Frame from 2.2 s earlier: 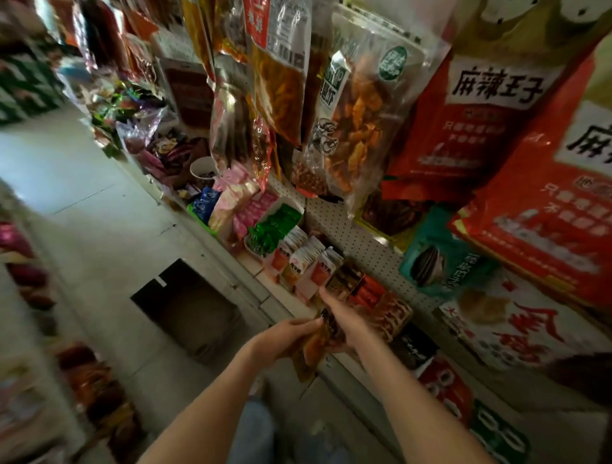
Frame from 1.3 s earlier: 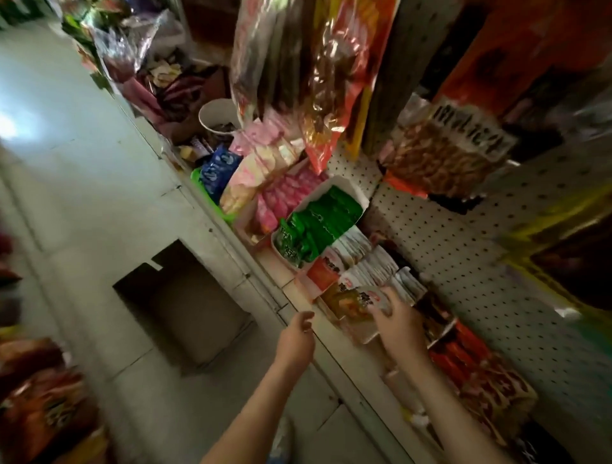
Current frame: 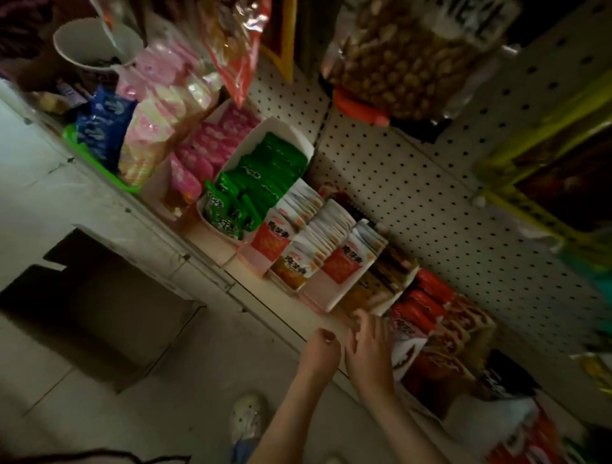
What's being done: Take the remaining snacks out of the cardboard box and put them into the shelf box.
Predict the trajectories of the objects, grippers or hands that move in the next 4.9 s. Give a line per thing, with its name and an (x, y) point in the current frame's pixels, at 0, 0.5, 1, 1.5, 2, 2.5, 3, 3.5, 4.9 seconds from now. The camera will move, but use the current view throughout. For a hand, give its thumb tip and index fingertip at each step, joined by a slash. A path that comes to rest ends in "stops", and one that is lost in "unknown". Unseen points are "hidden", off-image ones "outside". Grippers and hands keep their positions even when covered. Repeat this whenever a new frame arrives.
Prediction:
black snack packet: hidden hidden hidden hidden (458, 422) (493, 413) (485, 394) (492, 388) (495, 396)
left hand: (332, 339)/(334, 336) (407, 398)/(395, 398) (433, 421)/(433, 433) (444, 421)/(430, 415) (442, 439)/(435, 427) (433, 447)/(420, 438) (433, 440)/(422, 423) (450, 418)/(436, 410) (438, 392)/(426, 418)
right hand: (345, 337)/(350, 313) (439, 419)/(444, 397) (465, 445)/(439, 418) (461, 444)/(433, 414) (452, 452)/(428, 428) (468, 431)/(456, 397) (476, 415)/(465, 391) (478, 409)/(479, 378) (482, 409)/(500, 383)

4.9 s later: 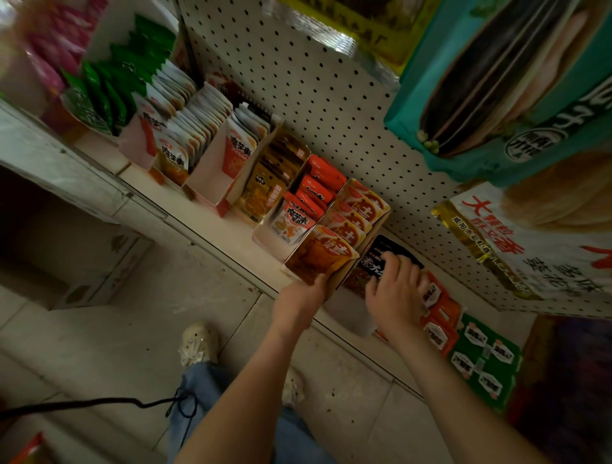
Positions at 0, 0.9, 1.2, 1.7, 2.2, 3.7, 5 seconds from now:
black snack packet: (375, 268) (391, 269) stops
display box of orange and cream snack packets: (338, 239) (329, 250) (333, 241) (335, 239) (336, 242) (344, 230) (344, 230)
left hand: (323, 271)/(315, 298) (292, 288)/(286, 292) (328, 259)/(317, 258) (332, 265)/(314, 241) (334, 282)/(323, 278) (254, 235)/(259, 259) (249, 233)/(242, 242)
right hand: (371, 287)/(385, 258) (329, 250)/(349, 215) (336, 236)/(337, 239) (348, 235)/(355, 213) (352, 255)/(367, 252) (293, 233)/(289, 224) (242, 213)/(240, 195)

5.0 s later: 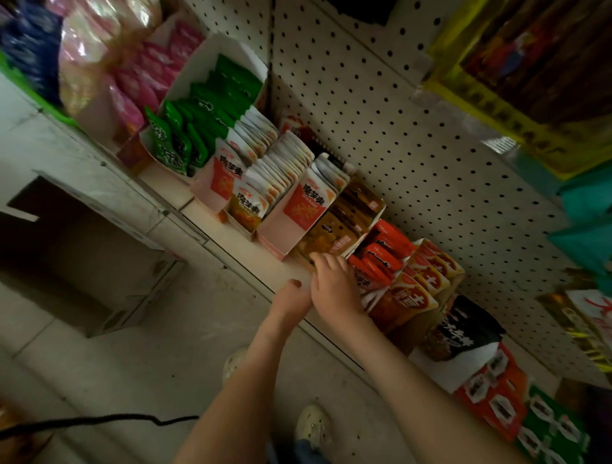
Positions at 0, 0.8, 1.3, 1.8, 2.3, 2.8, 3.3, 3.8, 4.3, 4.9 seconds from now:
display box of brown snack packets: (339, 228) (322, 245) (327, 237) stops
display box of yellow and white packets: (269, 184) (269, 184) (269, 184) (269, 184) (264, 185) (255, 187) (263, 185) stops
left hand: (314, 284)/(301, 289) (293, 303)/(303, 291) (267, 284)/(254, 242) (259, 264)/(254, 241) (241, 238)/(250, 222) (197, 221)/(221, 220) (191, 222)/(244, 236) (186, 219)/(246, 231) (209, 219)/(224, 212) (188, 210)/(231, 215)
right hand: (314, 267)/(311, 246) (294, 279)/(292, 269) (272, 260)/(267, 251) (250, 240)/(247, 217) (239, 223)/(240, 226) (204, 213)/(202, 191) (221, 217)/(213, 205) (219, 209)/(216, 212) (219, 213)/(215, 214) (210, 206)/(214, 206)

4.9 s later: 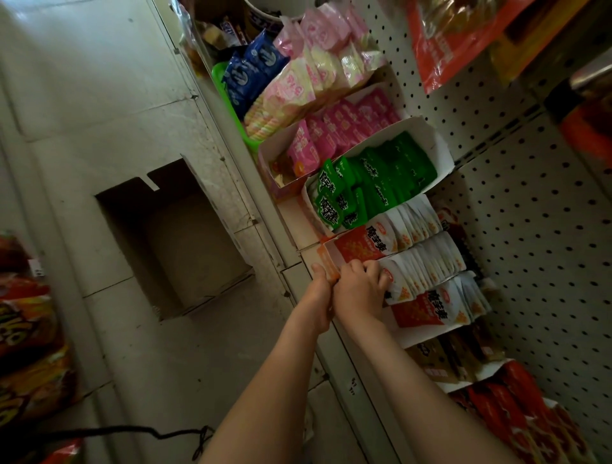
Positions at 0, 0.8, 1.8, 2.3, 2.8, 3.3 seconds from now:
left hand: (315, 260)/(347, 277) (298, 224)/(330, 230) (296, 245)/(318, 257) (305, 263)/(332, 277) (331, 284)/(339, 300) (323, 287)/(327, 304)
right hand: (343, 269)/(341, 266) (330, 234)/(331, 228) (344, 270)/(339, 258) (342, 293)/(344, 265) (361, 318)/(354, 301) (356, 302)/(353, 278)

